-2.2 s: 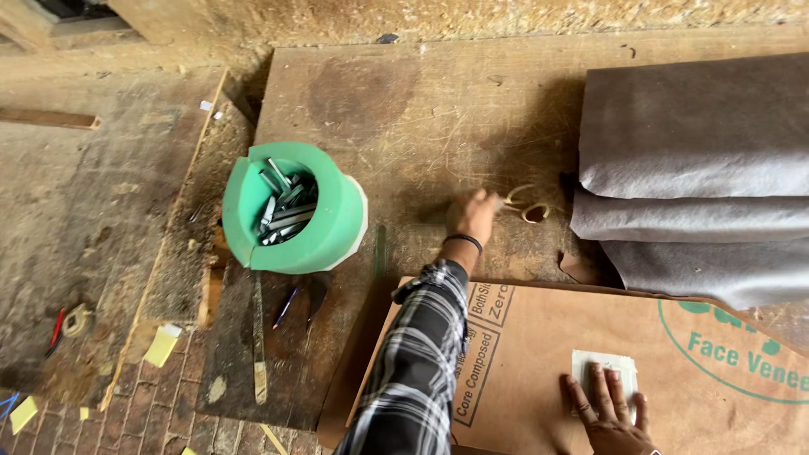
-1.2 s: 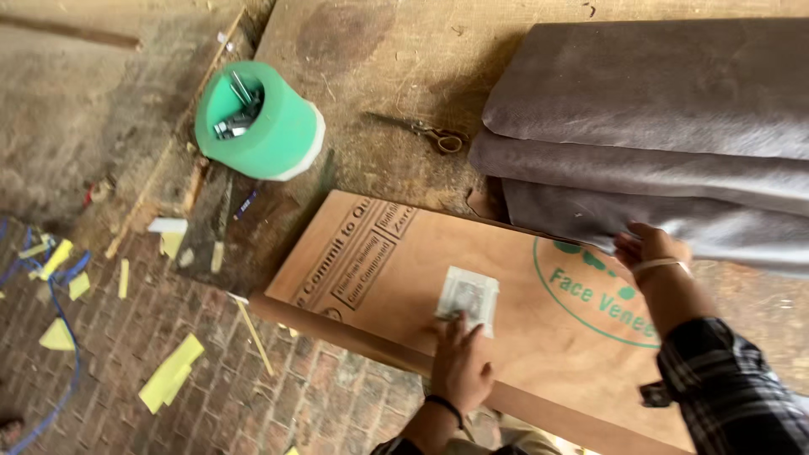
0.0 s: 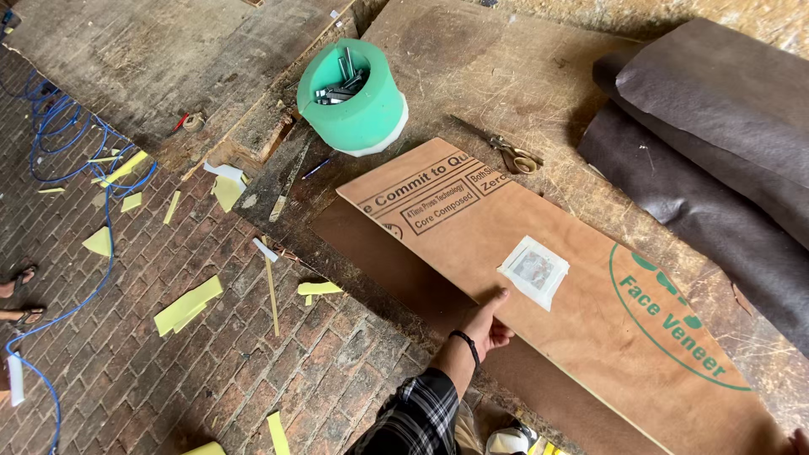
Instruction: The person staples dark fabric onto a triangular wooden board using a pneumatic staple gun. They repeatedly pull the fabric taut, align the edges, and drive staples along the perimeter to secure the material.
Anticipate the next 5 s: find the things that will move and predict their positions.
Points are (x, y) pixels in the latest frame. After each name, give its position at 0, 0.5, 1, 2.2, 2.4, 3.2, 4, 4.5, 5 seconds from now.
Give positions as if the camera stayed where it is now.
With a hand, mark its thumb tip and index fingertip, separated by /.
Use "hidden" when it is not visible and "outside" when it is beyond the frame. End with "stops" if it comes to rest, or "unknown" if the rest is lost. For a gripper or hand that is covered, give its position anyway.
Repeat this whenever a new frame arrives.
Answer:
triangular plywood board: (569, 291) (577, 297) (566, 317) (529, 286) (529, 286) (600, 287) (586, 298) (580, 296) (550, 294)
cut brown-backed fabric piece: (518, 367) (518, 367) (518, 367) (518, 367) (486, 335) (505, 326) (525, 345) (518, 342) (499, 348)
left hand: (504, 291)/(505, 311) (503, 302)/(501, 308) (487, 306)/(488, 310) (495, 325)/(479, 299) (624, 420)/(648, 399) outside outside outside outside/(661, 449)

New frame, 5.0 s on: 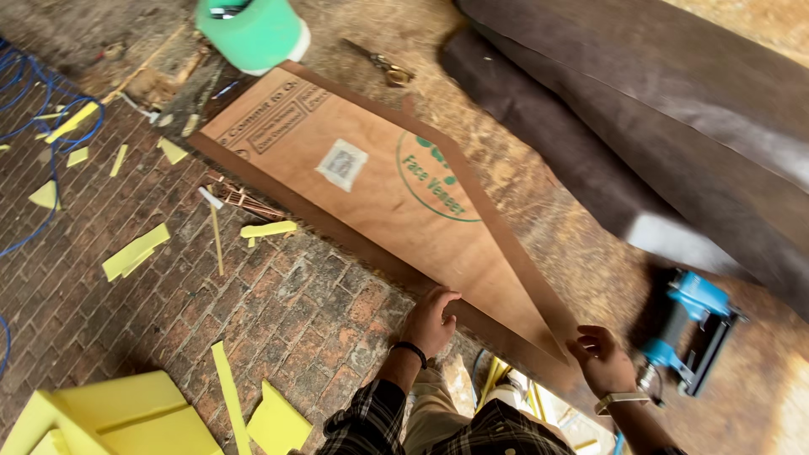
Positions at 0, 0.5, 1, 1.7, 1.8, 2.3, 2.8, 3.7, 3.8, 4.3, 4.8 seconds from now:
triangular plywood board: (386, 190) (345, 159) stops
yellow foam strip: (268, 229) (268, 229) (268, 229) (268, 229) (268, 229) (268, 229) (268, 229) (268, 229) (268, 229) (229, 234) (134, 240)
left hand: (454, 316)/(457, 293) (357, 282)/(361, 268) (384, 273)/(390, 262) (388, 315)/(392, 304) (377, 313)/(382, 303) (268, 339)/(275, 328) (228, 312)/(235, 305) (225, 255)/(230, 253) (214, 251)/(220, 247) (223, 237)/(218, 226) (181, 243)/(180, 239)
right hand: (569, 340)/(579, 328) (471, 275)/(482, 262) (444, 310)/(451, 267) (582, 255)/(586, 244) (527, 294)/(526, 286) (349, 344)/(355, 330) (320, 305)/(330, 297) (307, 239)/(303, 233) (310, 243)/(302, 229) (262, 249)/(266, 231) (201, 252)/(207, 239)

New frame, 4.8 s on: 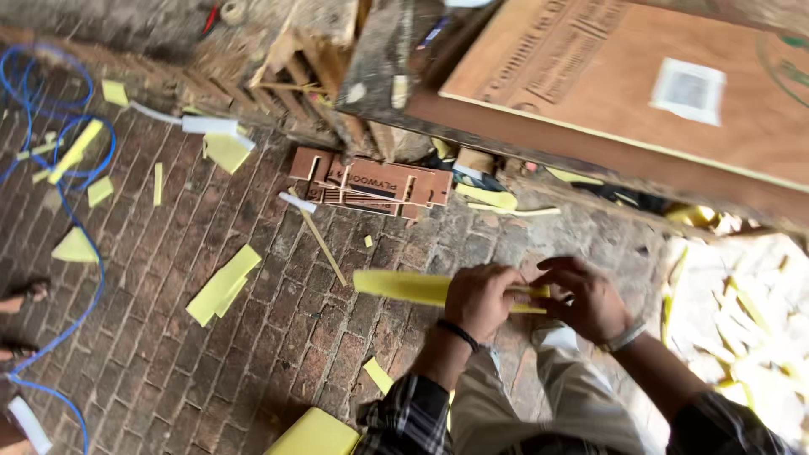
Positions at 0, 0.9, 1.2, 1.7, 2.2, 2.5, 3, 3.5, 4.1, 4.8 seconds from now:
triangular plywood board: (695, 95) (695, 95) (695, 95) (695, 95) (695, 95) (695, 95) (667, 154) (656, 153) stops
yellow foam strip: (436, 291) (512, 382) (551, 374) hidden hidden hidden hidden hidden hidden hidden
left hand: (520, 289)/(518, 282) (665, 385)/(657, 372) (655, 371)/(644, 338) outside outside outside outside outside outside outside
right hand: (533, 295)/(534, 275) outside outside outside outside outside outside outside outside outside

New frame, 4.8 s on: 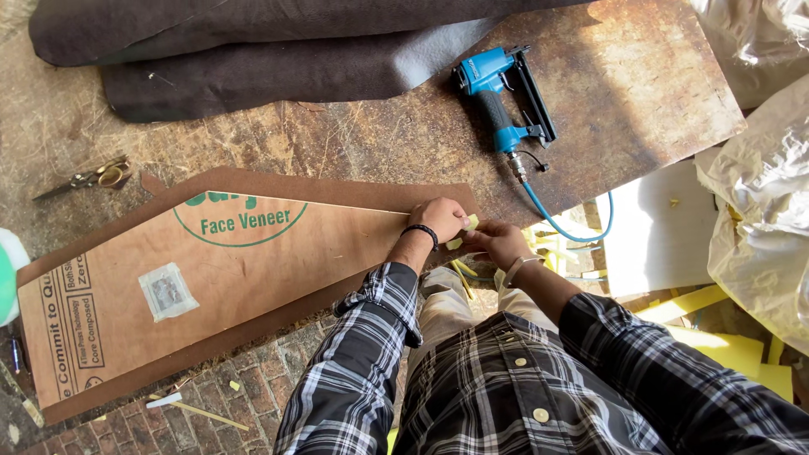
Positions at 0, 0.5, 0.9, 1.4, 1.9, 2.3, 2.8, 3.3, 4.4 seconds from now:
triangular plywood board: (209, 276) (220, 286) (224, 282) (235, 287) (217, 286) (213, 277) (215, 276) (207, 273) (209, 275)
small yellow foam piece: (469, 224) (470, 217) (470, 212) (470, 205) (468, 204) (468, 206) (469, 208) (465, 211) (462, 211)
left hand: (467, 221)/(463, 221) (476, 223)/(474, 220) (480, 215)/(477, 214) (476, 201)/(477, 198) (462, 201)/(463, 204) (466, 205)/(466, 205) (463, 205)/(464, 208) (462, 212)/(464, 214) (460, 211)/(459, 213)
right hand: (469, 233)/(468, 234) (473, 229)/(473, 231) (478, 221)/(475, 229) (515, 265)/(519, 275) (506, 228)/(505, 218) (478, 209)/(479, 196) (472, 225)/(475, 215) (502, 242)/(496, 236) (473, 203)/(477, 202)

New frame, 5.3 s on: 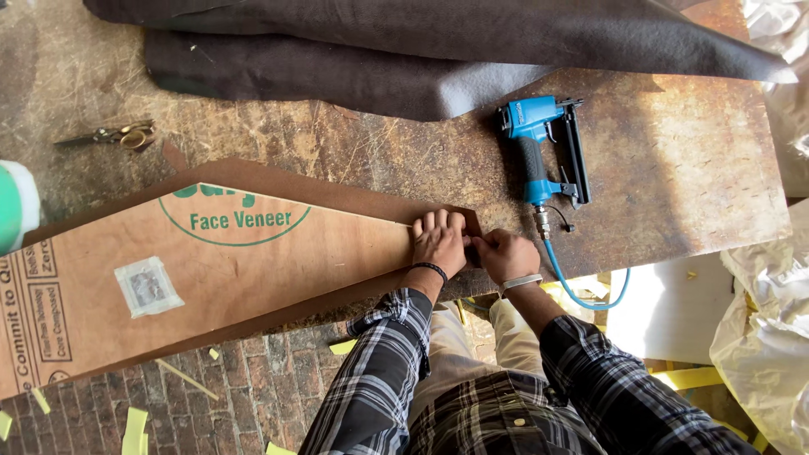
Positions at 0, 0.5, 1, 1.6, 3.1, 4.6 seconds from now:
triangular plywood board: (202, 272) (219, 282) (221, 289) (204, 279) (205, 267) (203, 272)
cut brown-backed fabric piece: (227, 335) (234, 349) (269, 205) (211, 342) (205, 340) (218, 330)
left hand: (468, 238)/(460, 226) (462, 245)/(483, 209) (460, 234)/(471, 224) (469, 228)/(458, 226) (469, 254)/(464, 247) (458, 240)/(460, 238)
right hand: (476, 240)/(487, 242) (462, 249)/(477, 225) (475, 255)/(475, 233) (468, 252)/(483, 234) (477, 228)/(480, 231) (478, 233)/(483, 238)

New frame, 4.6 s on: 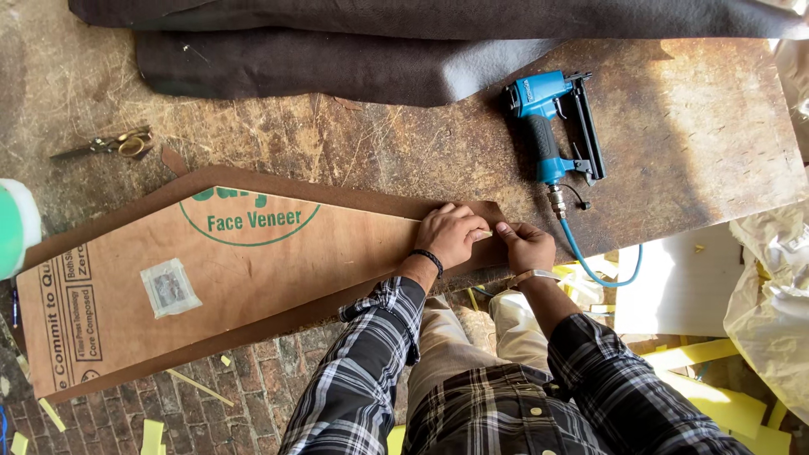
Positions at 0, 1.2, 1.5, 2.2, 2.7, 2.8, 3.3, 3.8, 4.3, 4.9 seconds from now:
triangular plywood board: (215, 276) (217, 281) (216, 283) (208, 277) (211, 292) (208, 291) (206, 296) (209, 292) (213, 279) (211, 257)
cut brown-backed fabric piece: (240, 336) (257, 339) (265, 336) (240, 334) (247, 344) (246, 344) (242, 349) (244, 345) (246, 330) (238, 316)
blue pneumatic staple gun: (554, 124) (554, 124) (554, 124) (530, 120) (494, 252) (490, 251) (486, 251) (535, 222) (531, 170) (507, 197)
left hand: (480, 232)/(481, 230) (474, 217)/(477, 216) (480, 214)/(474, 212) (469, 234)/(466, 219) (471, 232)/(469, 217) (470, 230)/(468, 217) (468, 229)/(467, 217) (469, 224)/(467, 215) (472, 217)/(471, 211) (338, 246)/(330, 229)
right hand: (499, 224)/(503, 229) (452, 250)/(465, 244) (466, 255)/(471, 234) (524, 149)/(556, 113) (496, 284)/(504, 286) (494, 284)/(503, 287) (491, 281)/(501, 286) (532, 251)/(549, 252) (524, 190)/(540, 150) (493, 196)/(497, 174)

